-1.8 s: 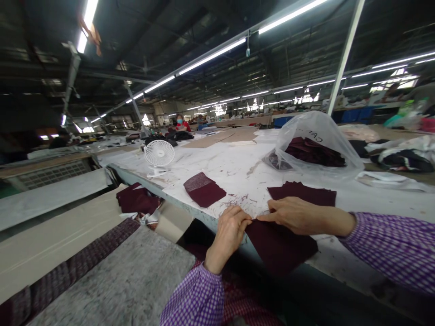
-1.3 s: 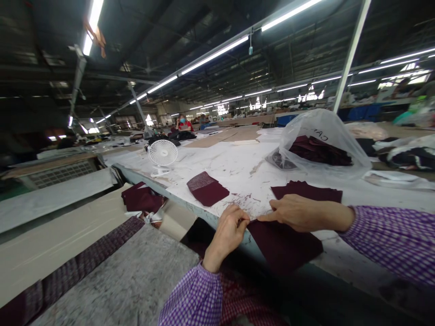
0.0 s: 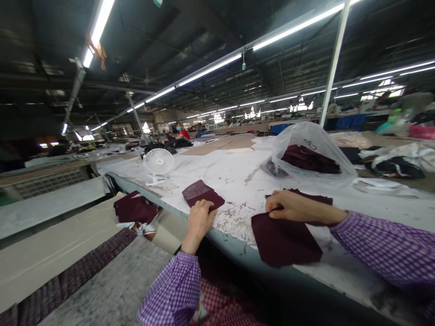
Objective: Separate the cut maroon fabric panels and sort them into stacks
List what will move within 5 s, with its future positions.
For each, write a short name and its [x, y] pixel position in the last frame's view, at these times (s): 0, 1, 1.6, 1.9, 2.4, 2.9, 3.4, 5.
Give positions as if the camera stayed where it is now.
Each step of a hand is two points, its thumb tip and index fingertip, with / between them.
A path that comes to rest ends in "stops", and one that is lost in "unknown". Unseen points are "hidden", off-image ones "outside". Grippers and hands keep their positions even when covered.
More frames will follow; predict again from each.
maroon fabric panel: [285, 241] [303, 204] stops
maroon fabric panel: [203, 195] [201, 197] [203, 203] [239, 227] [244, 235] [249, 233] [266, 227] [271, 248]
left hand: [214, 210]/[213, 206] [192, 199]/[194, 200] [202, 214]/[201, 215] [251, 247]/[256, 251] [229, 216]/[226, 211] [242, 214]/[239, 208] [246, 211]/[245, 206] [256, 219]/[263, 222]
right hand: [270, 213]/[271, 214] [207, 202]/[207, 202] [219, 189]/[216, 202] [252, 208]/[247, 203] [255, 220]/[248, 208] [257, 219]/[246, 202] [271, 211]/[255, 200] [269, 216]/[269, 220]

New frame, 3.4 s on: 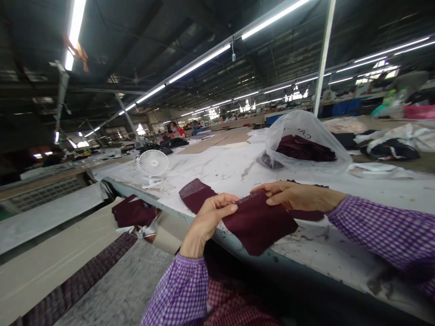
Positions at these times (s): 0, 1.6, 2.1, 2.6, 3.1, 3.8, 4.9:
maroon fabric panel: [259, 223] [268, 242] [268, 240] [262, 242] [260, 243] [259, 246] hidden
left hand: [241, 207]/[240, 202] [253, 213]/[261, 215] [253, 214]/[260, 214] [240, 219]/[244, 223] [233, 223]/[235, 228] [221, 219]/[225, 222] [195, 199]/[197, 199]
right hand: [266, 205]/[250, 195] [266, 209]/[267, 213] [265, 209]/[259, 213] [269, 214]/[251, 218] [266, 214]/[242, 219] [257, 215]/[233, 225] unknown

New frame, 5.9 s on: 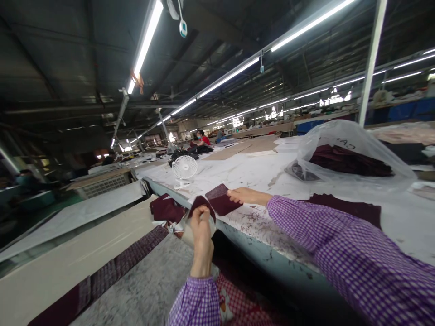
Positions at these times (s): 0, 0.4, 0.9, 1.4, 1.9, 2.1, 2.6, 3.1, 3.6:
maroon fabric panel: [202, 207] [277, 231] [290, 254] [286, 247] [284, 246] [286, 246] [284, 246] [277, 246] [274, 247]
left hand: [206, 210]/[207, 211] [281, 254]/[287, 257] [276, 222]/[277, 217] [274, 223]/[279, 220] [270, 219]/[276, 218] [268, 219]/[277, 221] [269, 221]/[278, 222] [257, 224]/[261, 227] [248, 223]/[250, 225]
right hand: [229, 192]/[228, 197] [276, 224]/[267, 207] [286, 229]/[270, 209] [289, 216]/[286, 222] [285, 215]/[288, 219] [287, 217]/[288, 220] [288, 219]/[276, 221] unknown

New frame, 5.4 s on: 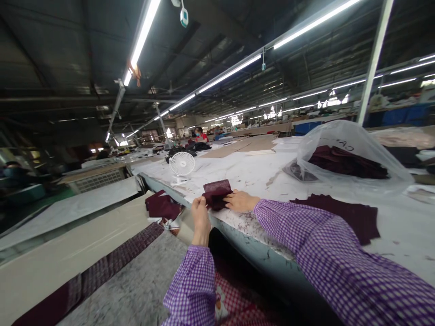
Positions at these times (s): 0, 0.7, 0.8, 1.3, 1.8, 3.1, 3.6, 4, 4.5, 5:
maroon fabric panel: [217, 193] [200, 212] [208, 200] [255, 228] [274, 243] [281, 244] [277, 244] [273, 244] stops
left hand: [204, 198]/[205, 200] [190, 195]/[192, 197] [194, 192]/[196, 194] [252, 249]/[259, 243] [262, 214]/[263, 211] [268, 218]/[274, 222] [257, 222]/[262, 222] [251, 223]/[253, 227] [242, 220]/[245, 220] [240, 225]/[245, 230]
right hand: [226, 203]/[222, 201] [234, 207]/[239, 234] [240, 221]/[240, 263] [259, 226]/[250, 214] [283, 234]/[269, 213] [284, 217]/[280, 220] [280, 220]/[271, 224] unknown

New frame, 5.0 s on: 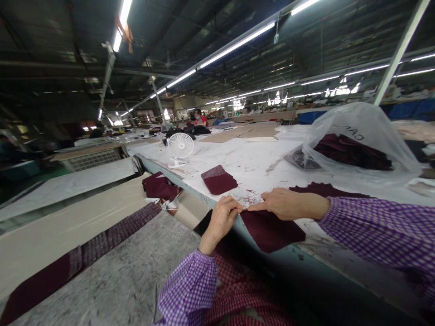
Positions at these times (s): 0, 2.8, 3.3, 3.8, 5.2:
maroon fabric panel: [272, 229] [372, 196] stops
maroon fabric panel: [219, 180] hidden [252, 185] [247, 198] hidden
small stack of maroon fabric panels: [219, 181] hidden [253, 185] [248, 199] [249, 195]
right hand: [272, 206]/[251, 210] [293, 198]/[293, 199] [298, 180]/[291, 176] [271, 209]/[264, 211] unknown

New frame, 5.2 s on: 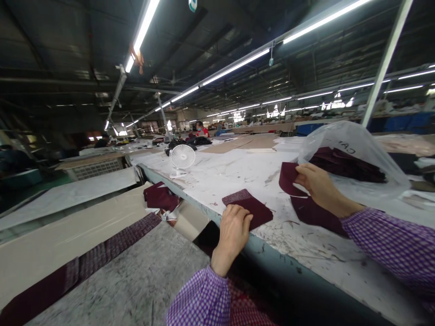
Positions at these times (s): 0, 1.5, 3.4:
left hand: [254, 215]/[254, 215] [275, 220]/[282, 222] [260, 225]/[264, 229]

